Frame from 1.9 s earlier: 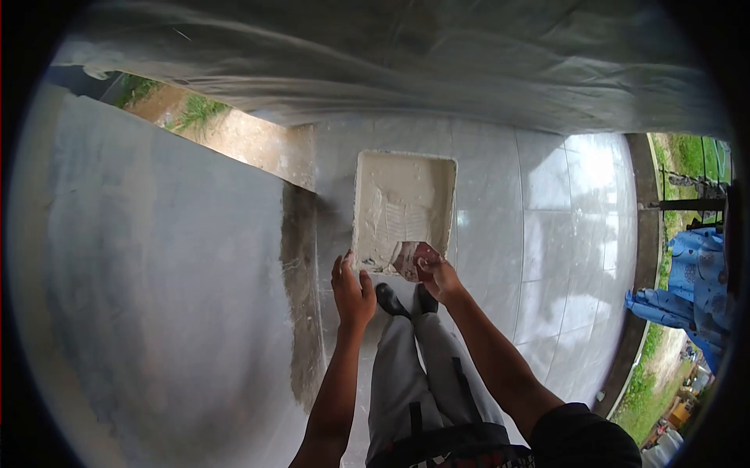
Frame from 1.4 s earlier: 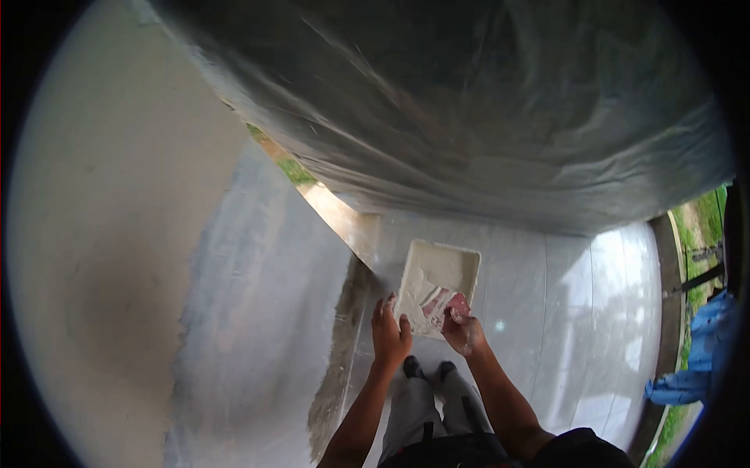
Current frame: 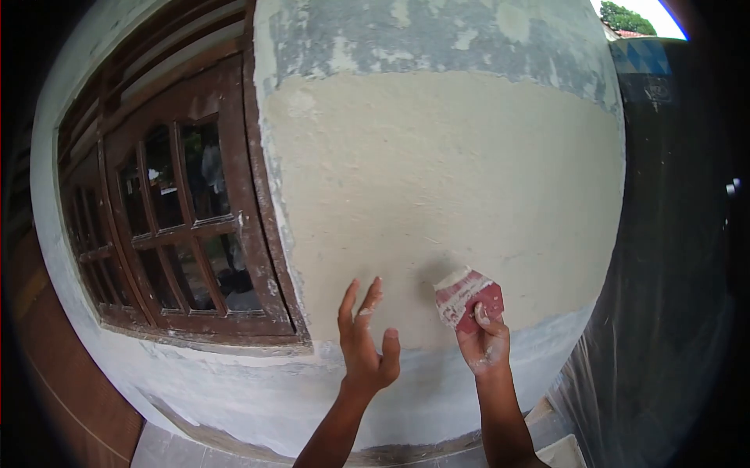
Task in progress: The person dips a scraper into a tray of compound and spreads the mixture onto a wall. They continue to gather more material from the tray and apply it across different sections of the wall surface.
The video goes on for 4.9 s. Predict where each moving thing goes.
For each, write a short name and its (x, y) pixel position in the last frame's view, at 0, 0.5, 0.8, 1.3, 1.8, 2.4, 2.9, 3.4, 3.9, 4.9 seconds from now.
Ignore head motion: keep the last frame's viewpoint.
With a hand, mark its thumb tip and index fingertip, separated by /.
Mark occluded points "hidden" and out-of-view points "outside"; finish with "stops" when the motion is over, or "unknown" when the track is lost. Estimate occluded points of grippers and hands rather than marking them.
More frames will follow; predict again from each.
red plastic scraper: (468, 298) (368, 148) (308, 121) (314, 131) (320, 122) (338, 137) (346, 126) (344, 113) (320, 149) (343, 119)
left hand: (393, 328)/(379, 295) (292, 239)/(277, 215) (272, 216)/(258, 190) (271, 218)/(258, 192) (279, 215)/(263, 184) (283, 220)/(261, 182) (284, 222)/(262, 182) unknown
right hand: (479, 309)/(478, 284) (377, 174)/(360, 143) (329, 130)/(302, 113) (330, 143)/(303, 126) (332, 138)/(305, 118) (350, 149)/(323, 131) (355, 141)/(329, 122) (354, 129)/(328, 108) (333, 171)/(305, 143) (357, 142)/(329, 114)

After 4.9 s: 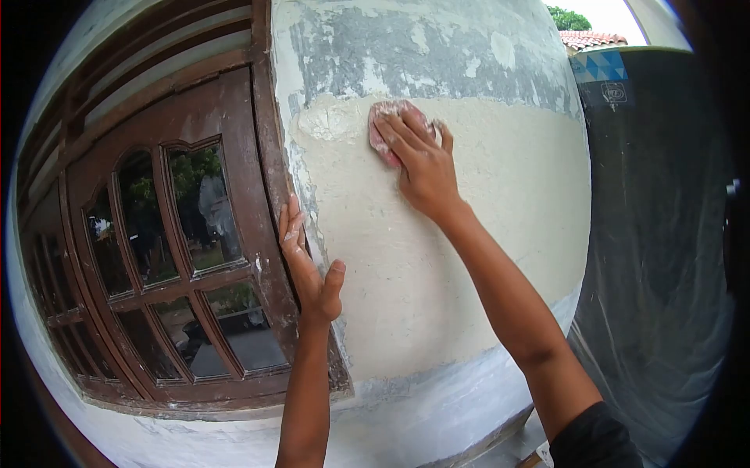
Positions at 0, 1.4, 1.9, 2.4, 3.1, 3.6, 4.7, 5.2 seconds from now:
red plastic scraper: (396, 131) (343, 154) (347, 131) (326, 167) (363, 121) (401, 157) (393, 123) (395, 139)
left hand: (343, 258)/(301, 211) (324, 262)/(290, 214) (321, 261)/(283, 214) (312, 263)/(275, 219) (306, 264)/(273, 223) (307, 264)/(276, 224) (354, 233)/(322, 198) (356, 234)/(325, 200)
right hand: (410, 158)/(382, 125) (356, 182)/(320, 148) (361, 159)/(330, 122) (332, 193)/(302, 163) (376, 143)/(339, 112) (416, 174)/(383, 147) (403, 150)/(377, 112) (401, 167)/(379, 133)

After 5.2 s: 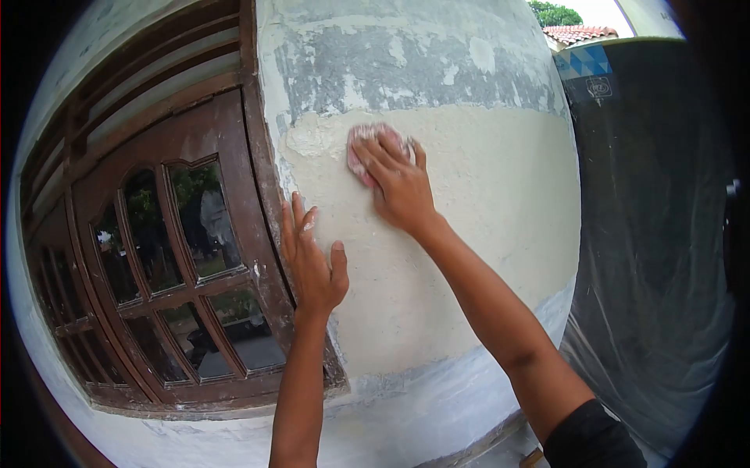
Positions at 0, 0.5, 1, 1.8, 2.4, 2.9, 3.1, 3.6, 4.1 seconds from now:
red plastic scraper: (374, 152) (536, 260) (616, 362) (573, 430) (558, 451) (581, 431) (593, 402) (621, 341) (636, 336)
left hand: (340, 240)/(312, 211) (490, 286)/(487, 264) (582, 378)/(590, 360) (556, 432)/(565, 422) (557, 427)/(564, 416) (570, 405)/(578, 389) (581, 387)/(586, 366) (601, 355)/(609, 328) (645, 363)/(656, 347)
right hand: (381, 177)/(358, 148) (533, 278)/(529, 254) (612, 374)/(616, 355) (567, 435)/(573, 424) (554, 452)/(555, 446) (586, 428)/(583, 427) (599, 402)/(596, 397) (629, 342)/(623, 331) (641, 342)/(636, 326)

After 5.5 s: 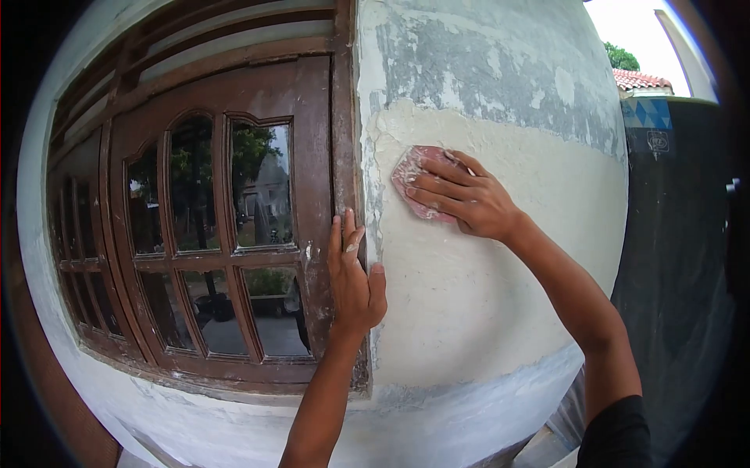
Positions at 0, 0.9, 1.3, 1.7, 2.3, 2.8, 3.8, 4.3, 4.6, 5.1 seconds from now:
red plastic scraper: (427, 183) (404, 154) (416, 154) (412, 177) (416, 199) (432, 213) (430, 212) (431, 227) (422, 222) (467, 217)
left hand: (377, 261)/(362, 228) (375, 267)/(357, 238) (376, 266)/(357, 237) (373, 271)/(357, 238) (374, 272)/(359, 240) (378, 269)/(360, 240) (382, 269)/(364, 244) stops
right hand: (441, 204)/(407, 193) (419, 173)/(381, 165) (425, 180)/(395, 164) (422, 207)/(395, 180) (426, 222)/(399, 202) (436, 228)/(411, 204) (429, 236)/(411, 210) (428, 241)/(408, 219) (426, 245)/(407, 223) (460, 234)/(453, 208)

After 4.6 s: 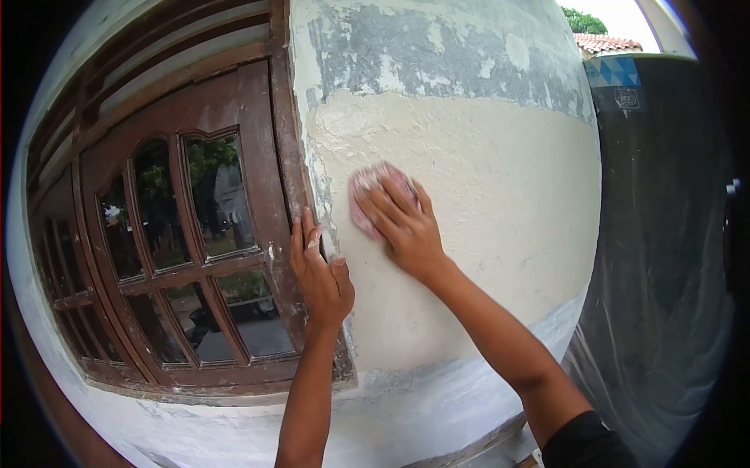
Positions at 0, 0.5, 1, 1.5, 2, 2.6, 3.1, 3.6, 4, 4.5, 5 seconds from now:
red plastic scraper: (380, 199) (426, 191) (373, 152) (380, 172) (548, 275) (616, 438) (589, 450) (583, 451) (574, 459) (602, 439) (637, 378)
left hand: (340, 258)/(318, 227) (341, 254)/(320, 226) (335, 254)/(316, 226) (333, 255)/(314, 226) (526, 315)/(516, 286) (586, 436)/(587, 425) (578, 449)/(582, 439) (578, 444)/(581, 436) (571, 444)/(574, 436) (579, 431)/(583, 418) (620, 381)/(619, 360)
right hand: (386, 223)/(363, 201) (421, 209)/(410, 182) (371, 181)/(351, 148) (387, 196)/(362, 165) (552, 290)/(544, 267) (616, 443)/(616, 433) (586, 456)/(590, 446) (578, 454)/(584, 446) (568, 460)/(577, 453) (604, 438)/(604, 435) (639, 383)/(637, 374)

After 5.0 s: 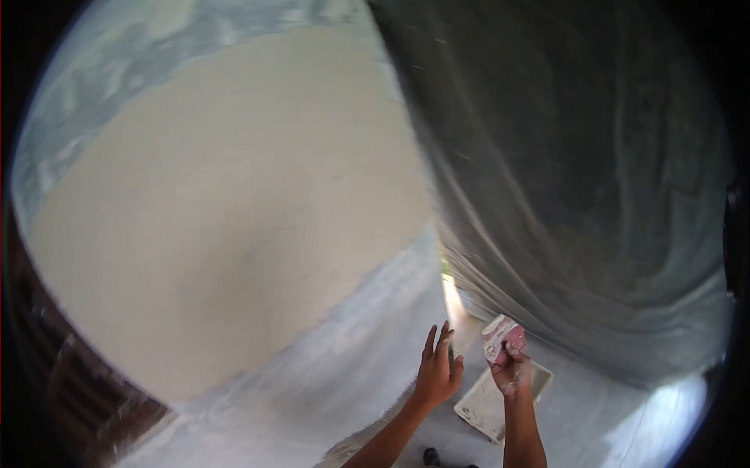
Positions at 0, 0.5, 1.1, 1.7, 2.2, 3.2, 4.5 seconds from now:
red plastic scraper: (503, 339) (490, 329) (22, 262) (37, 243) (36, 226) (84, 168) (77, 180)
left hand: (460, 357)/(450, 331) (390, 445)/(338, 417) (69, 369)/(46, 333) (72, 361)/(49, 317) stops
right hand: (506, 347)/(505, 333) (505, 341)/(489, 307) unknown

